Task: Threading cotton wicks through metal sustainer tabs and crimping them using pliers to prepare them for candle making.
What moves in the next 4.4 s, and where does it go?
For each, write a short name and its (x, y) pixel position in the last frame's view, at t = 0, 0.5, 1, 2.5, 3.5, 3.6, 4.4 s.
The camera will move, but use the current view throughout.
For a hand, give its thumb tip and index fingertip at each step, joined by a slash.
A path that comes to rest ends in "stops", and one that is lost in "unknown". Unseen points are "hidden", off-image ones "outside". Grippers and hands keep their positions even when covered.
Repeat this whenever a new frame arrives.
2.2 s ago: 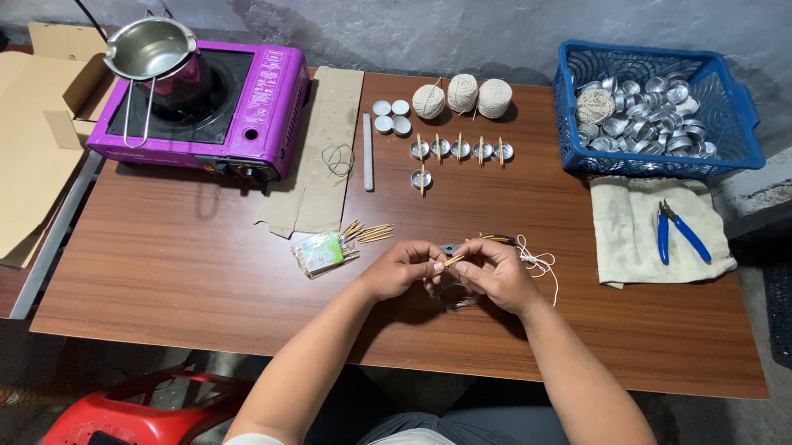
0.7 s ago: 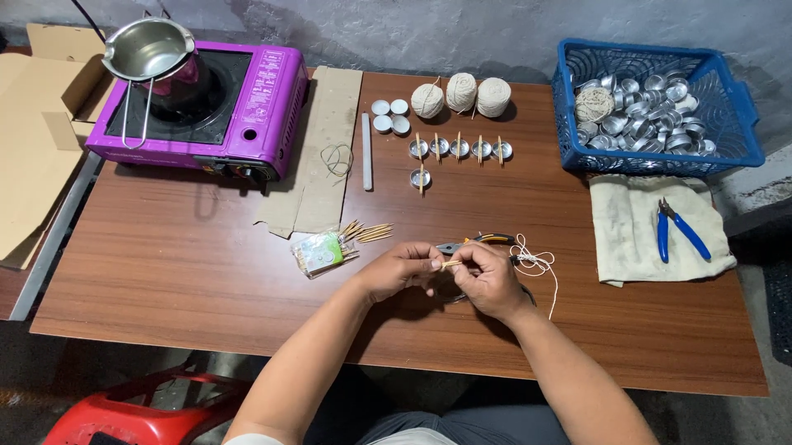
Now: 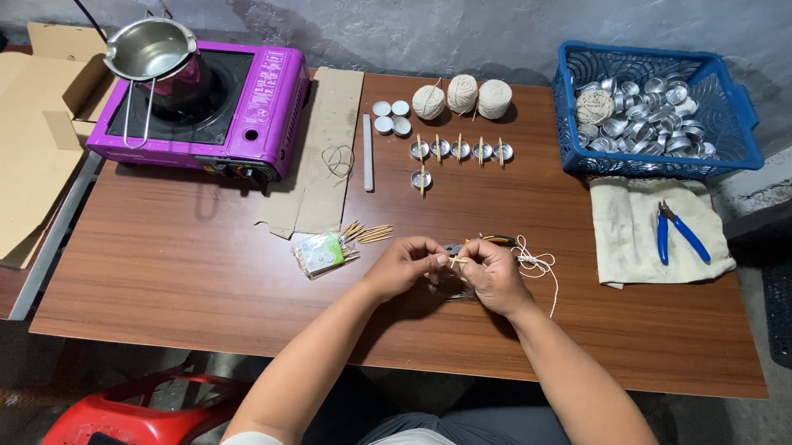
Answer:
wooden toothpicks with short wick: (455, 258) (446, 268) (449, 260) (435, 269) stops
black-handled scissors: (518, 294) (518, 294) (518, 294) (518, 294) (533, 291) (539, 293) (503, 303)
left hand: (446, 261)/(447, 257) (440, 256)/(437, 247) (447, 261)/(447, 255) (436, 252)/(438, 246) stops
right hand: (456, 262)/(456, 265) (451, 266)/(449, 267) (453, 264)/(455, 268) (540, 215)/(539, 199) (543, 314)/(548, 302) (556, 316)/(565, 311) (508, 321)/(514, 316)

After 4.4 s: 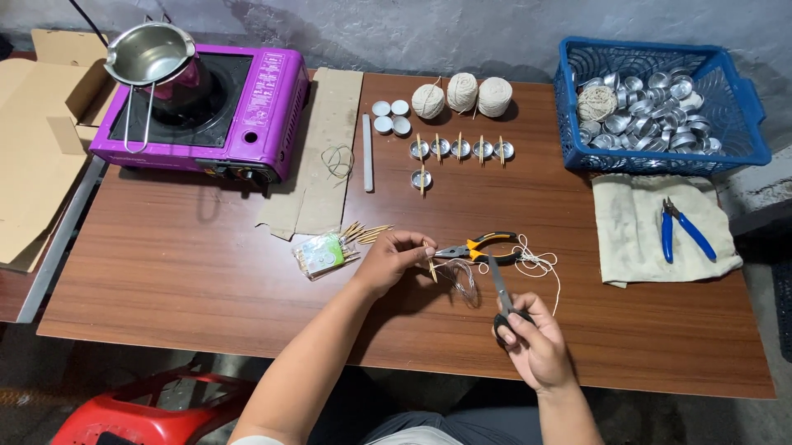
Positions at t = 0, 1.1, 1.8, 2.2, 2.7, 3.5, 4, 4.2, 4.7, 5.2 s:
wooden toothpicks with short wick: (432, 267) (432, 269) (433, 270) (432, 264) (433, 263) (433, 264) (428, 258) (430, 259) (433, 262) (423, 251)
black-handled scissors: (505, 303) (477, 316) (473, 318) (489, 319) (455, 322) (456, 320) (482, 326) (549, 292) (561, 288) (562, 280)
left hand: (433, 253)/(436, 249) (438, 257)/(444, 253) (438, 258)/(445, 252) (435, 250)/(439, 247) (436, 249)/(439, 246) (435, 250)/(439, 246) (428, 242)/(430, 236) (427, 244)/(431, 236) (429, 249)/(432, 243) (420, 233)/(421, 225)
right hand: (511, 320)/(518, 315) (495, 336)/(465, 327) (475, 338)/(463, 323) (485, 346)/(471, 321) (443, 340)/(439, 333) (443, 336)/(443, 333) (469, 344)/(494, 319) (536, 313)/(562, 325) (565, 311)/(559, 321) (487, 266)/(475, 236)

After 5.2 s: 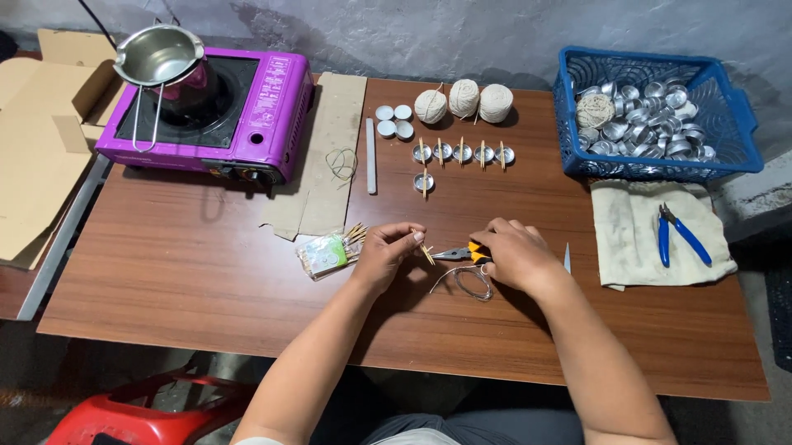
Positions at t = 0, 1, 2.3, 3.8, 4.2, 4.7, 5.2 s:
wooden toothpicks with short wick: (426, 253) (440, 240) (440, 236) (414, 217) stops
yellow and black needle-nose pliers: (475, 252) (483, 248) (480, 246) (470, 234) stops
left hand: (423, 235)/(423, 227) (430, 240)/(426, 230) (435, 243)/(442, 247) (410, 226)/(416, 218) (410, 225)/(414, 217) (410, 228)/(416, 222) (410, 229)/(418, 223)
right hand: (488, 269)/(476, 239) (450, 249)/(454, 232) (461, 258)/(466, 235) (477, 249)/(483, 243) (467, 247)/(489, 248) (467, 248)/(489, 252) (465, 245)/(484, 252)

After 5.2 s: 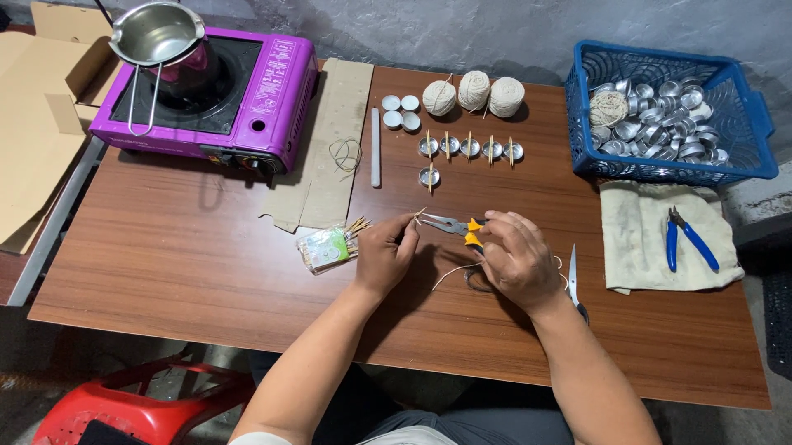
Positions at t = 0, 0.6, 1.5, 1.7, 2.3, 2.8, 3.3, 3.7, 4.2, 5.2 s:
wooden toothpicks with short wick: (418, 215) (418, 216) (429, 231) (437, 238) (454, 245) (455, 250) (457, 260) (446, 265) (460, 252) (453, 248)
left hand: (412, 225)/(421, 219) (412, 226)/(421, 220) (423, 242)/(431, 232) (428, 245)/(437, 235) (439, 253)/(450, 243) (456, 254)/(457, 249) (454, 260)/(456, 254) (443, 250)/(444, 241) (456, 262)/(460, 263) (453, 260)/(454, 250)
right hand: (469, 244)/(488, 252) (476, 245)/(485, 253) (475, 256)/(488, 246) (464, 250)/(465, 236) (455, 246)/(451, 253) (458, 245)/(456, 252) (459, 259)/(458, 266) (447, 268)/(447, 273) (467, 245)/(468, 251) (464, 245)/(466, 256)

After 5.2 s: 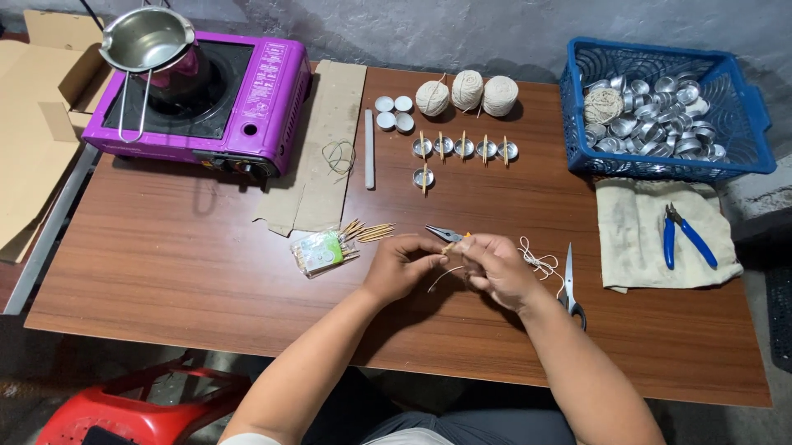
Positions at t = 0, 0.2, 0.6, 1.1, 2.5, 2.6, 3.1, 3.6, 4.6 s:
wooden toothpicks with short wick: (448, 248) (437, 243) (432, 234) (428, 230) (420, 222) stops
yellow and black needle-nose pliers: (467, 240) (469, 242) (469, 246) (497, 222) (481, 227) (483, 227) (483, 232) stops
left hand: (448, 261)/(449, 251) (441, 253)/(439, 243) (437, 248)/(433, 238) (433, 243)/(429, 234) (426, 234)/(423, 228) stops
right hand: (459, 245)/(461, 256) (469, 246)/(468, 219) (462, 255)/(460, 228) (489, 228)/(488, 202) (472, 238)/(492, 249) (472, 240)/(493, 249) (471, 247)/(497, 255) stops

